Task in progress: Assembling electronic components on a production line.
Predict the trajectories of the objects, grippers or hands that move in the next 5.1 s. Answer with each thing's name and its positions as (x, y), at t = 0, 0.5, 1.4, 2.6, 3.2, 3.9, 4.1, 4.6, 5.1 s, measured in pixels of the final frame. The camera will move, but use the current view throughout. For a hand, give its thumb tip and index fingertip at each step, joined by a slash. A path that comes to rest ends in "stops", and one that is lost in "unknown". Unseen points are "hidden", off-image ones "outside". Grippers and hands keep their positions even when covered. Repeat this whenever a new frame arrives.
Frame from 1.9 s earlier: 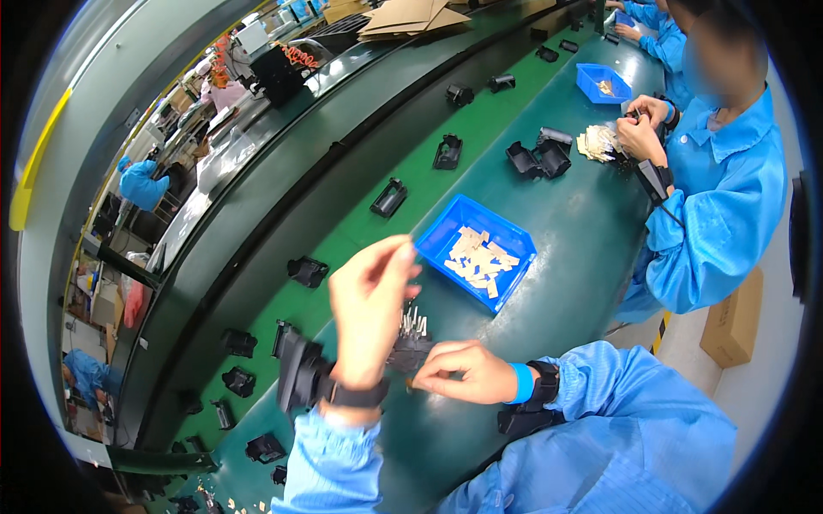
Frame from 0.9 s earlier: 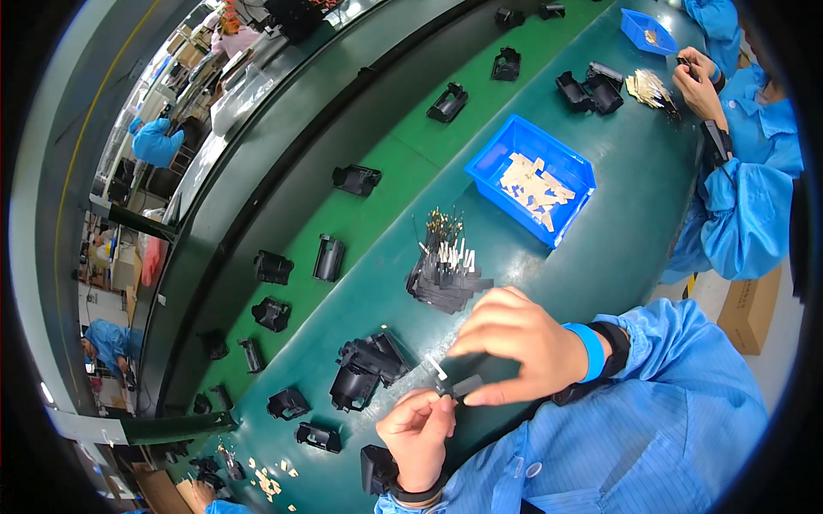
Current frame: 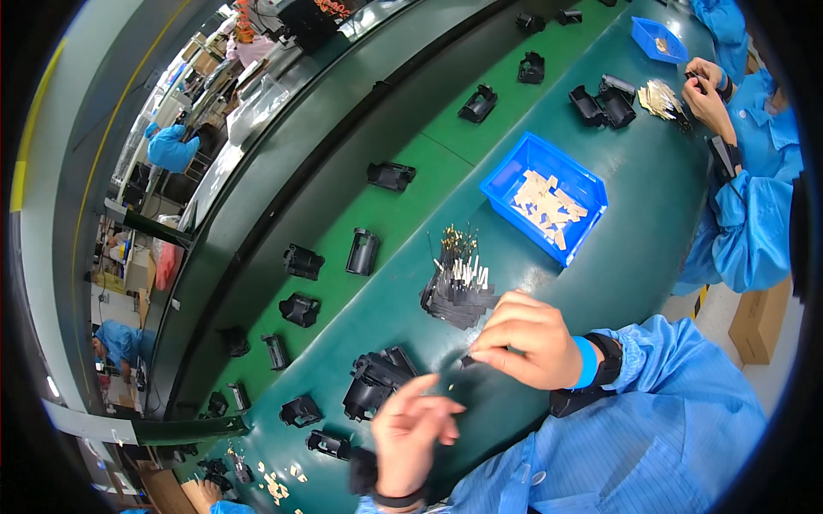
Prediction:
black plastic housing: (363, 252) (379, 231) (442, 378) (470, 367) (480, 357) stops
black flexible antenna with wire: (468, 360) (468, 335) (490, 372) (475, 387) stops
left hand: (439, 405)/(438, 382) (390, 256)/(372, 247) (452, 408)/(440, 370) (490, 399)/(437, 365) (499, 396)/(447, 361) (500, 397)/(443, 363) (499, 397)/(440, 362) (499, 400)/(446, 367) (499, 399)/(445, 368)
right hand: (480, 355)/(478, 351) (478, 332)/(477, 328) (494, 351)/(484, 351) (485, 385)/(486, 383) (489, 385)/(487, 384) stops

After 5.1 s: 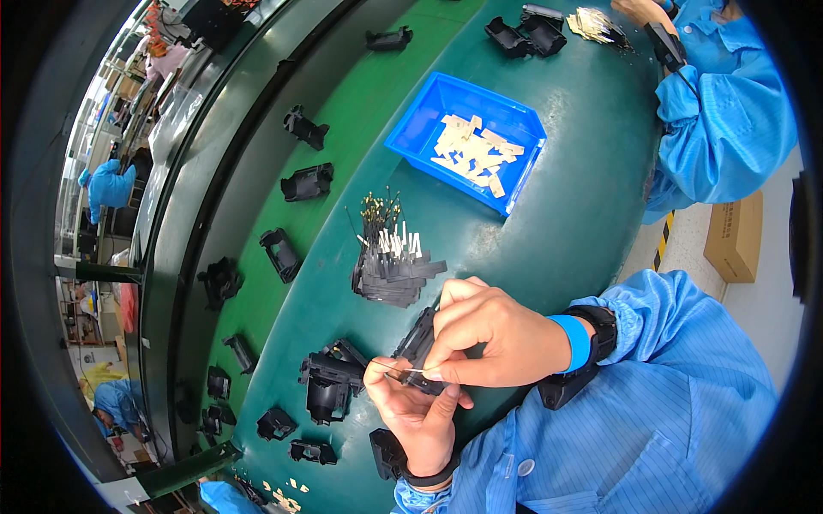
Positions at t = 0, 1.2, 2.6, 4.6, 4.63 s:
black plastic housing: (420, 350) (423, 351) (421, 363) (432, 371) (429, 368)
black flexible antenna with wire: (427, 379) (422, 383) (409, 384) (426, 389) (425, 387)
left hand: (460, 382)/(391, 359) (432, 388)/(384, 358) (403, 391)/(377, 366) (391, 378)/(384, 343) (396, 383)/(386, 343)
right hand: (442, 374)/(443, 375) (442, 377)/(445, 379) (453, 397)/(403, 339) (459, 394)/(400, 355) (458, 393)/(399, 351)

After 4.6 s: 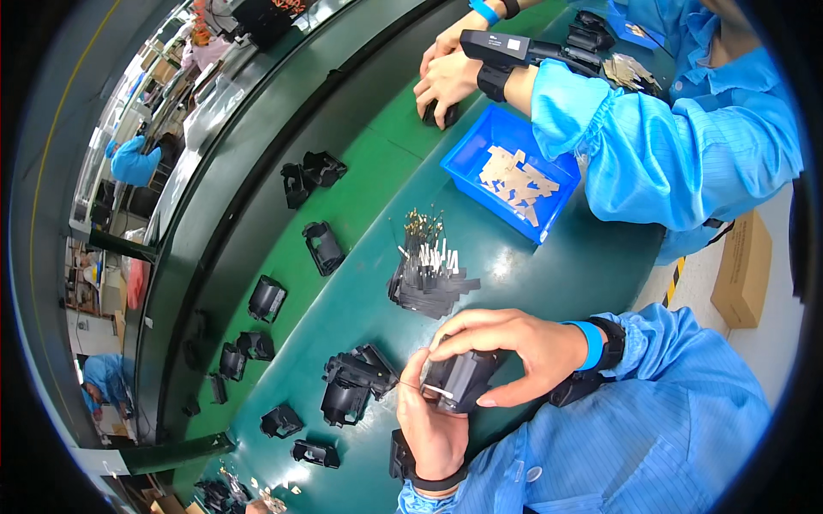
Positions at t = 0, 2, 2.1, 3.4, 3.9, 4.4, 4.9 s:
black plastic housing: (459, 375) (422, 373) (426, 372) (485, 338) (516, 329) (410, 411) (296, 153)
black flexible antenna with wire: (453, 393) (416, 398) (416, 400) (465, 375) (469, 367) hidden hidden
cream backing paper strip: hidden hidden hidden (491, 381) (588, 138) (568, 153) hidden
left hand: (425, 388)/(416, 351) (450, 399)/(389, 385) (445, 401)/(383, 389) (503, 390)/(427, 348) (508, 387)/(440, 342) (336, 410)/(282, 364) (286, 149)/(271, 142)
right hand: (484, 400)/(437, 356) (459, 394)/(462, 386) (450, 399)/(457, 391) (484, 392)/(451, 301) (486, 360)/(474, 302) (563, 146)/(561, 132) (557, 164)/(554, 160)

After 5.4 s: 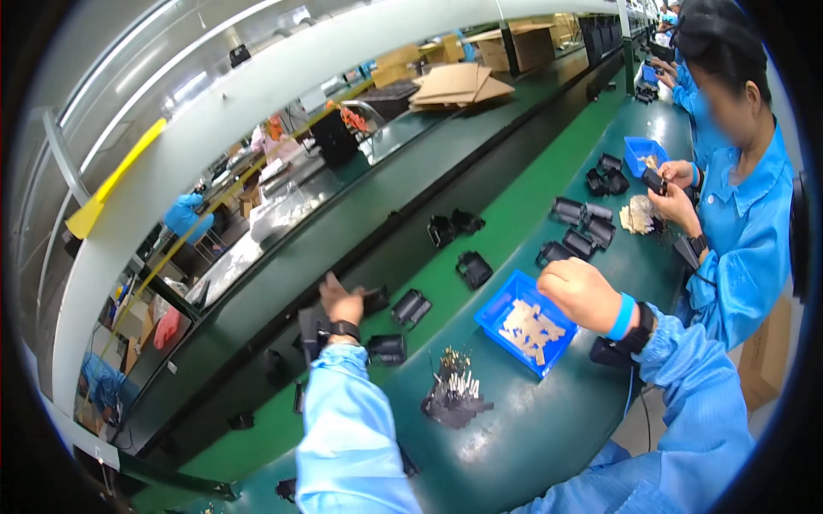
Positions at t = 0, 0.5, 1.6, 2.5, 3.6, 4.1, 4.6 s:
black plastic housing: (372, 301) (471, 196) stops
black flexible antenna with wire: hidden hidden (472, 463) (483, 470) (461, 459) (452, 478) (465, 484)
left hand: (359, 290)/(329, 274) outside (469, 470)/(481, 455) (480, 483)/(483, 475) (460, 484)/(455, 472) (451, 485)/(451, 481) (476, 489)/(470, 484)
right hand: (549, 294)/(549, 291) (488, 420)/(485, 412) (481, 464)/(467, 458) (486, 459)/(483, 461) (479, 470)/(468, 457) (471, 491)/(466, 461) (474, 481)/(475, 475)

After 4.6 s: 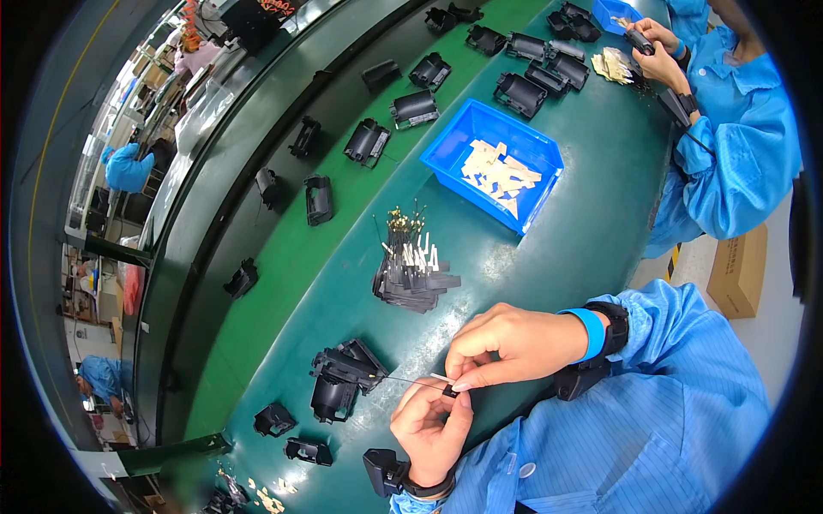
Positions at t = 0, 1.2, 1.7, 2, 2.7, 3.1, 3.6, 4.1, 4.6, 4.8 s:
black plastic housing: (345, 368) (345, 368) (325, 363) (352, 392) (404, 363) (405, 362) (486, 340) (464, 338) (465, 327) (466, 323)
black flexible antenna with wire: (451, 391) (444, 332) (440, 321) (456, 303) (458, 326) (445, 365) (507, 327) (474, 355) (459, 365) (458, 365)
left hand: (467, 393)/(457, 387) (374, 393)/(352, 389) (341, 379)/(338, 387) (333, 429)/(344, 420) (389, 404)/(392, 357) (430, 388)/(417, 348) (490, 387)/(430, 330) (479, 380)/(420, 338) (479, 377)/(420, 347) (481, 377)/(419, 345)
right hand: (462, 387)/(462, 377) (449, 326)/(446, 320) (439, 313)/(437, 312) (449, 289)/(443, 291) (461, 302)/(448, 306) (445, 351)/(441, 352) (506, 316)/(498, 312) (484, 352)/(482, 348) (474, 355)/(469, 351) (474, 357)/(469, 353)

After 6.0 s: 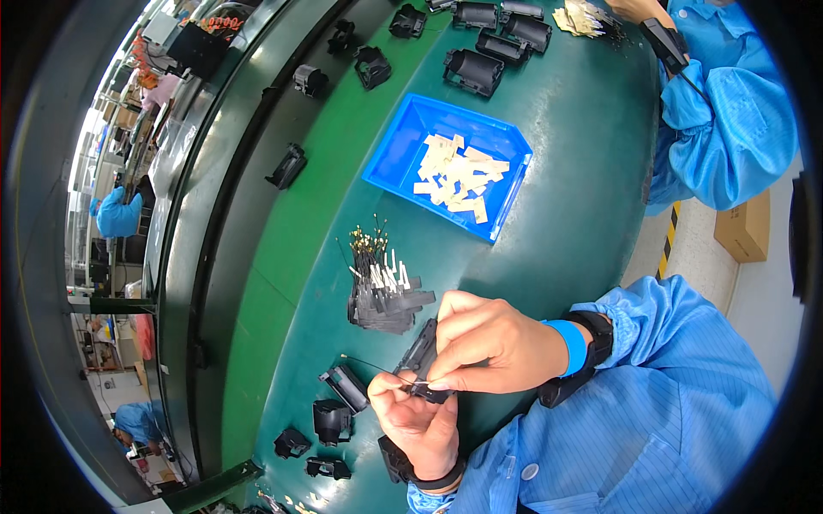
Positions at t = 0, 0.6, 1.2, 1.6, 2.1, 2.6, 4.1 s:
left hand: (459, 403)/(392, 381) (459, 403)/(393, 380) (459, 403)/(393, 379) (455, 400)/(392, 377) (454, 401)/(392, 378) (455, 400)/(392, 377) (440, 398)/(393, 382)

